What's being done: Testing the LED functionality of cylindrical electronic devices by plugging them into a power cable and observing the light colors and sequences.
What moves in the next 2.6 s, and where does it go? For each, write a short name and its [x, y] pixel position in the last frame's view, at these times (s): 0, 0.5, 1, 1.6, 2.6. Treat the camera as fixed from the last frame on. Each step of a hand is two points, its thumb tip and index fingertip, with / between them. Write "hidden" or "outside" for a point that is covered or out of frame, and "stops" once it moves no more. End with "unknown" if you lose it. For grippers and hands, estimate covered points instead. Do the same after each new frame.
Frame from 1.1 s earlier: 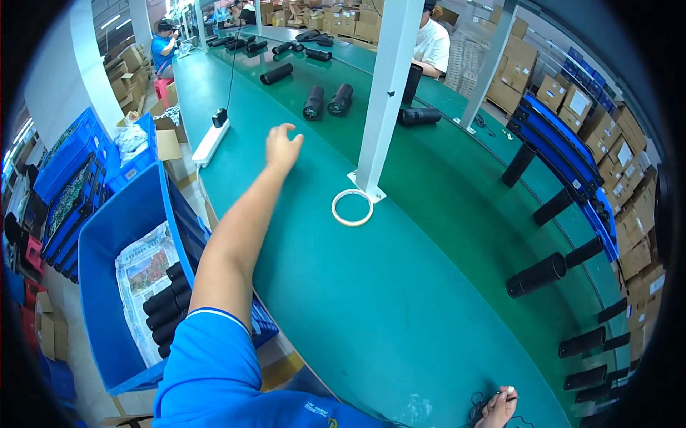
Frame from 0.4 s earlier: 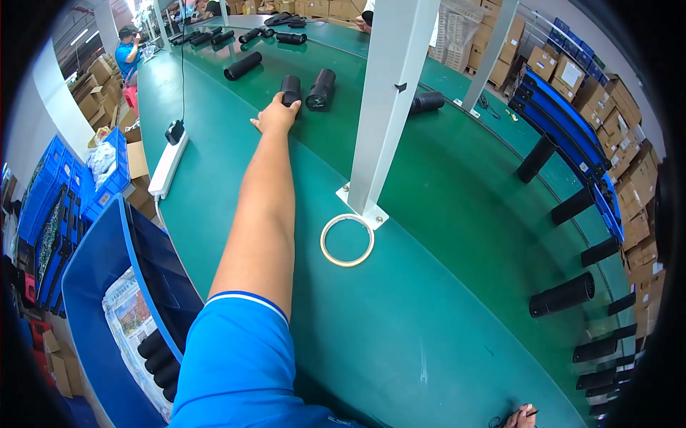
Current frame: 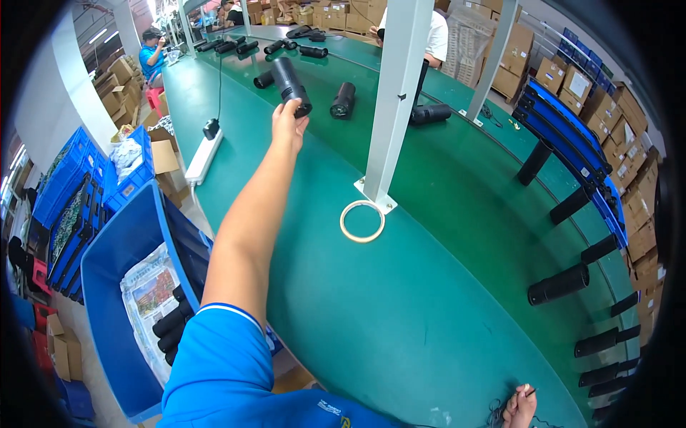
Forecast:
black cylindrical device: [290, 87] [472, 226] [515, 379] [511, 387] [509, 393]
black power cable with USB plug: [528, 392] [520, 408] [505, 427] [499, 427] [498, 427]
left hand: [292, 100]/[295, 101] [479, 287]/[479, 248] [501, 406]/[517, 372] [497, 416]/[516, 372] [492, 422]/[513, 371]
right hand: [519, 379]/[516, 378] [530, 408]/[513, 410] [513, 427]/outside outside outside

